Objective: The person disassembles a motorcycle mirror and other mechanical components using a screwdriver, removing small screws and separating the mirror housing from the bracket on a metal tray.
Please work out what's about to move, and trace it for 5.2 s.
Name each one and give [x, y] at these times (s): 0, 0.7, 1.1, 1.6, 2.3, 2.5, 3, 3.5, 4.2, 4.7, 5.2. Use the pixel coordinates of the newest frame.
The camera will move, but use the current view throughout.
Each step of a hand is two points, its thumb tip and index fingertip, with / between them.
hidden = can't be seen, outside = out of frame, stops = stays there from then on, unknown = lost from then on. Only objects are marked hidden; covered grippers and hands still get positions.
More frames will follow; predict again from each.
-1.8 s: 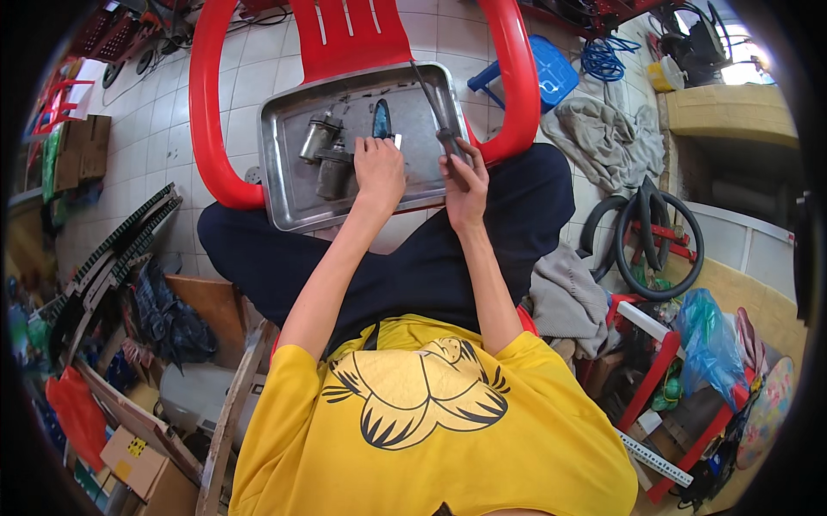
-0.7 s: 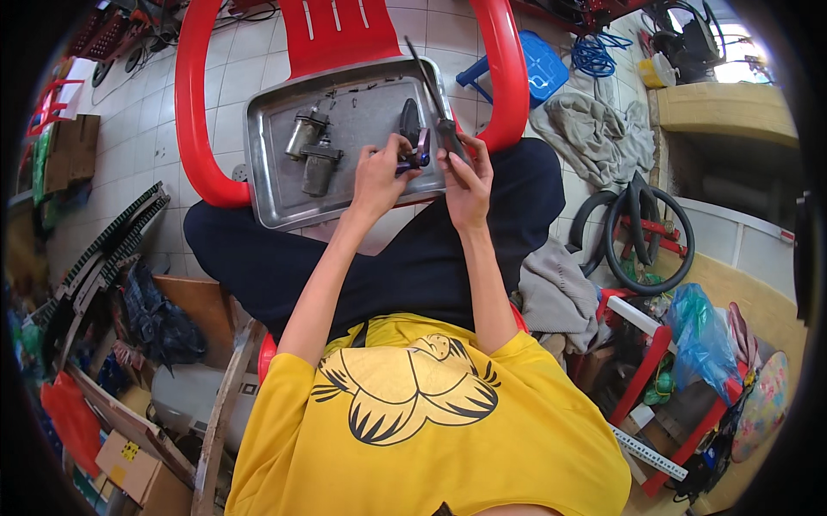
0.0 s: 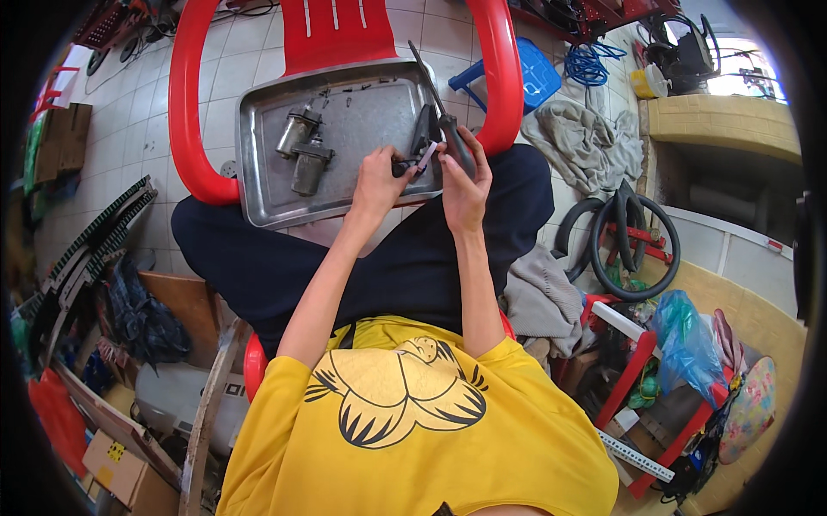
screwdriver with red-brown handle: [447, 123] [448, 126] [445, 133] [408, 86] [415, 95] [410, 101] [419, 81] [424, 73] [445, 58] stops
black motorcycle mirror with purple bracket: [424, 141] [383, 146] [383, 145] [370, 148] stops
silver starter motor: [297, 132] [297, 132] [297, 132] [297, 132] [297, 132] [297, 132] [297, 132] [297, 132] [314, 110] [310, 111] [278, 135]
left hand: [412, 167]/[400, 158] [371, 162]/[364, 158] [385, 163]/[370, 166] [370, 164]/[358, 167] [371, 170]/[357, 162] [371, 173]/[358, 166] [375, 171]/[362, 166] [312, 95]/[305, 93] [322, 111]/[311, 103] [322, 107]/[313, 101] [287, 99]/[275, 103]
right hand: [445, 161]/[458, 128] [440, 164]/[456, 131] [444, 137]/[457, 118] [389, 75]/[413, 61] [418, 72]/[447, 61] [413, 80]/[441, 65] [422, 78]/[452, 66] [427, 62]/[459, 52] [454, 47]/[482, 44] stops

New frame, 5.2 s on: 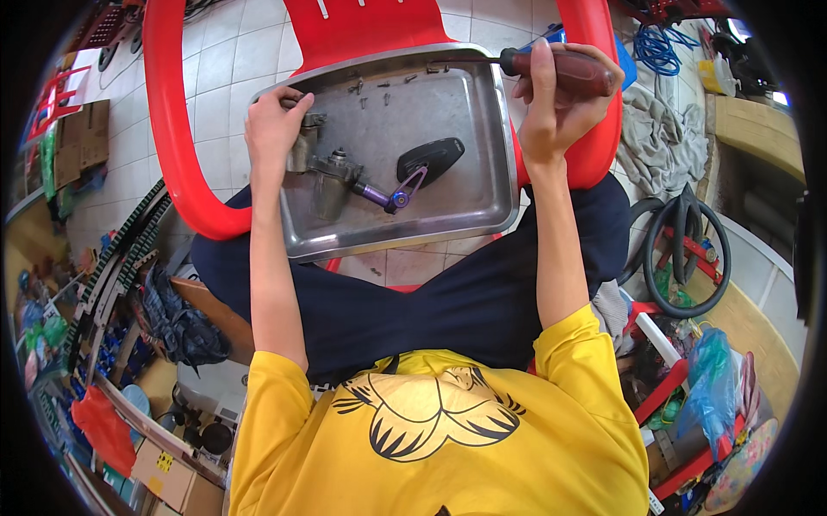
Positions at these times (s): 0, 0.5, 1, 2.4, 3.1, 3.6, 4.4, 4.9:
screwdriver with red-brown handle: [514, 62] [516, 63] [515, 62] [512, 62] [515, 61] [532, 61] stops
silver starter motor: [302, 139] [293, 140] [285, 150] [283, 153] [306, 133] stops
left hand: [309, 95]/[296, 98] [291, 97]/[284, 100] [262, 113]/[269, 114] [282, 103]/[271, 120] [328, 103]/[315, 94] [311, 91]/[302, 86] [398, 132]/[390, 106] [404, 180]/[391, 156]
right hand: [529, 47]/[571, 45] [531, 48]/[571, 46] [534, 46]/[573, 45] [527, 43]/[568, 41] [529, 45]/[570, 42] [553, 49]/[589, 48] [543, 45]/[580, 46] [546, 41]/[581, 43]

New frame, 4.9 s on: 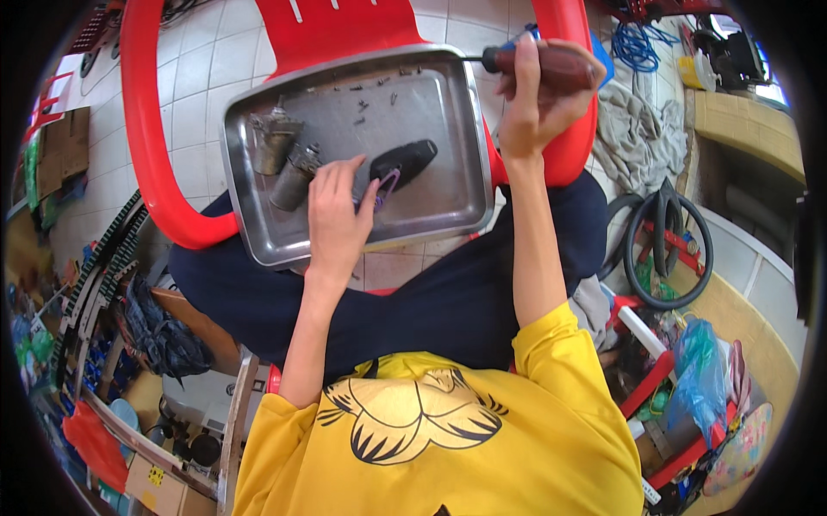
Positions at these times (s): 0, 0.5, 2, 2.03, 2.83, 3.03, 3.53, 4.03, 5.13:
black motorcycle mirror with purple bracket: [398, 169] [392, 176] [349, 163] [350, 164] [367, 175] [368, 175] [361, 180] stops
silver starter motor: [274, 141] [274, 141] [274, 141] [274, 141] [274, 141] [274, 141] [274, 141] [274, 141] [319, 135]
dark grey starter motor: [295, 178] [295, 178] [295, 178] [295, 178] [295, 178] [295, 178] [300, 177] [308, 178] [350, 159]
left hand: [377, 187]/[364, 163] [378, 201]/[361, 188] [352, 199]/[333, 189] [353, 199]/[334, 189] [371, 215]/[353, 199] [371, 214]/[348, 197] [309, 191]/[277, 170] [320, 195]/[296, 169] [340, 153]/[306, 147]
right hand: [516, 42]/[553, 43] [522, 45]/[555, 45] [522, 40]/[554, 40] [522, 40]/[554, 40] [521, 42]/[555, 43] [524, 43]/[558, 44] [520, 45]/[552, 45] [520, 48]/[541, 47] [517, 46]/[527, 47]

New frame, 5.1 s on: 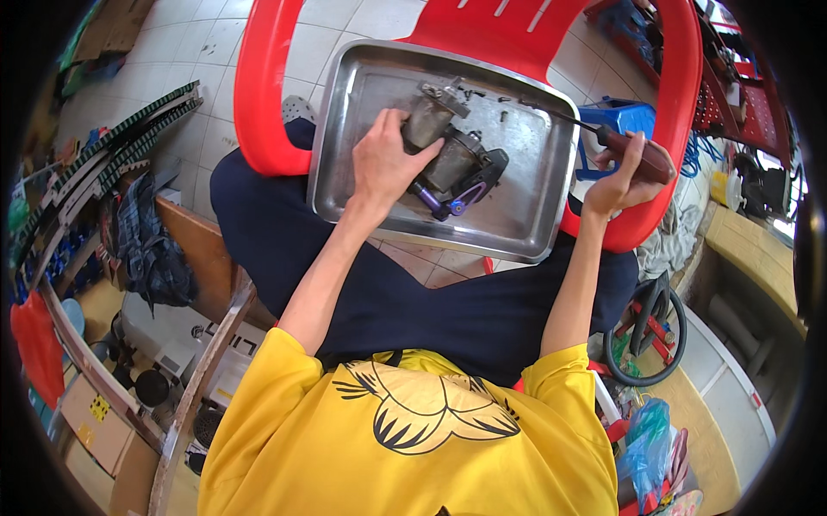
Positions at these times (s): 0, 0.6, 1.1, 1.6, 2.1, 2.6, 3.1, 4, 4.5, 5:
screwdriver with red-brown handle: [609, 137] [608, 134] [591, 131] [579, 132] [586, 128] [592, 130] [597, 130] [611, 138] [611, 135] [605, 134]
black motorcycle mirror with purple bracket: [477, 184] [461, 161] [495, 177] [458, 151] [421, 137] [376, 119] [352, 152] [398, 175] stops
silver starter motor: [432, 115] [417, 96] [417, 96] [417, 96] [417, 96] [417, 96] [417, 96] [417, 96] [400, 87] [346, 81]
left hand: [441, 140]/[406, 118] [485, 197]/[491, 182] [477, 180]/[477, 164] [435, 143]/[417, 120] [388, 120]/[397, 106] [322, 123]/[325, 125] [342, 157]/[324, 145] [413, 143]/[386, 129] [411, 101]/[379, 76] [323, 67]/[354, 78]
right hand: [640, 134]/[642, 136] [637, 129]/[633, 133] [613, 123]/[631, 130] [602, 124]/[626, 129] [611, 123]/[627, 131] [618, 125]/[632, 133] [622, 127]/[643, 134] [635, 134]/[652, 141] stops

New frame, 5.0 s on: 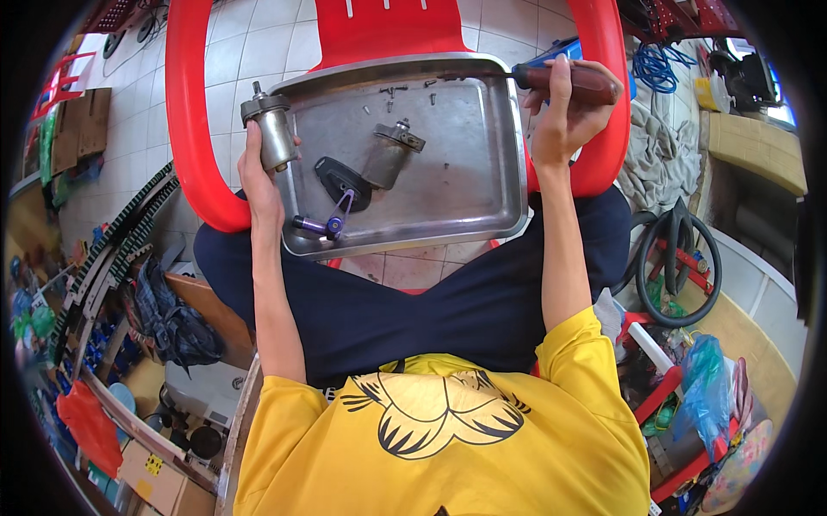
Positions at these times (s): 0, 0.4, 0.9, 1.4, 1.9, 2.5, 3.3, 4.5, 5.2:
silver starter motor: [271, 129] [289, 121] [315, 116] [316, 118] [311, 118] [314, 126] stops
left hand: [247, 125]/[282, 122] [294, 112]/[294, 119] [335, 123]/[297, 119] [335, 125]/[298, 122] [329, 117]/[299, 117] [379, 111]/[373, 104] [378, 109]/[375, 105] [374, 109]/[371, 105] [350, 182]/[319, 168]
right hand: [554, 61]/[580, 62] [552, 60]/[577, 63] [549, 60]/[575, 63] [554, 59]/[577, 61] [549, 59]/[574, 60] [554, 58]/[581, 57] [585, 61]/[568, 64] [556, 49]/[546, 50] [562, 50]/[550, 54]

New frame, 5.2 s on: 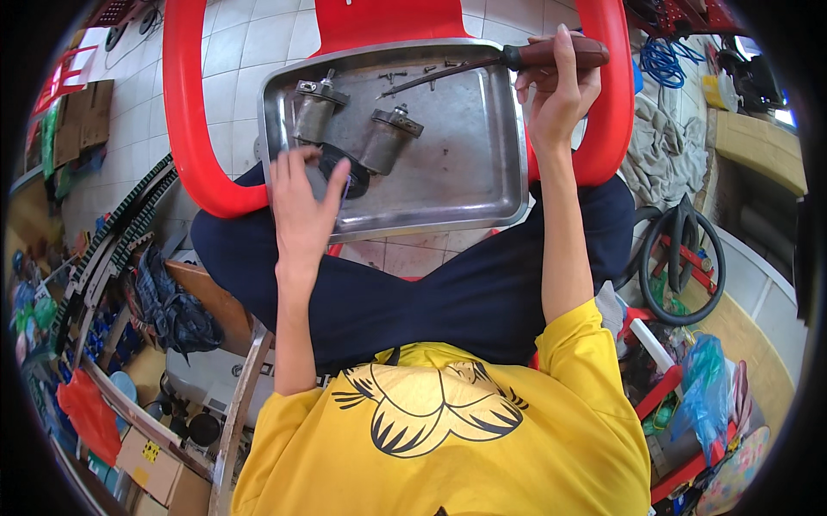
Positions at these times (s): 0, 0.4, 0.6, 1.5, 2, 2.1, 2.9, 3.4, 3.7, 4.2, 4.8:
screwdriver with red-brown handle: [514, 57] [477, 76] [469, 78] [502, 65] [466, 87] [464, 88] [445, 102] [430, 120] [418, 131] [381, 142] [390, 144]
black motorcycle mirror with purple bracket: [346, 175] [341, 173] [342, 172] [374, 160] [370, 163] [370, 162] [370, 162] [369, 161] [371, 160] [366, 165] [363, 162]
small metal screw: [379, 97] [356, 138] [352, 142] [372, 119] [372, 158] [372, 157] hidden hidden hidden hidden hidden
left hand: [348, 166]/[316, 153] [353, 191]/[335, 184] [351, 188]/[336, 180] [368, 175]/[371, 159] [376, 186]/[357, 166] [376, 184]/[357, 167] [376, 184]/[357, 168] [376, 170]/[368, 155] [376, 167]/[368, 157] [363, 184]/[354, 166] [353, 158]/[344, 157]
right hand: [563, 34]/[551, 38] [520, 42]/[515, 45] [511, 45]/[502, 44] [548, 37]/[539, 40] [494, 45]/[499, 48] [491, 46]/[496, 48] [458, 66]/[477, 52] [434, 98]/[460, 70] [409, 119]/[440, 78] [380, 161]/[377, 109] [401, 150]/[393, 113]

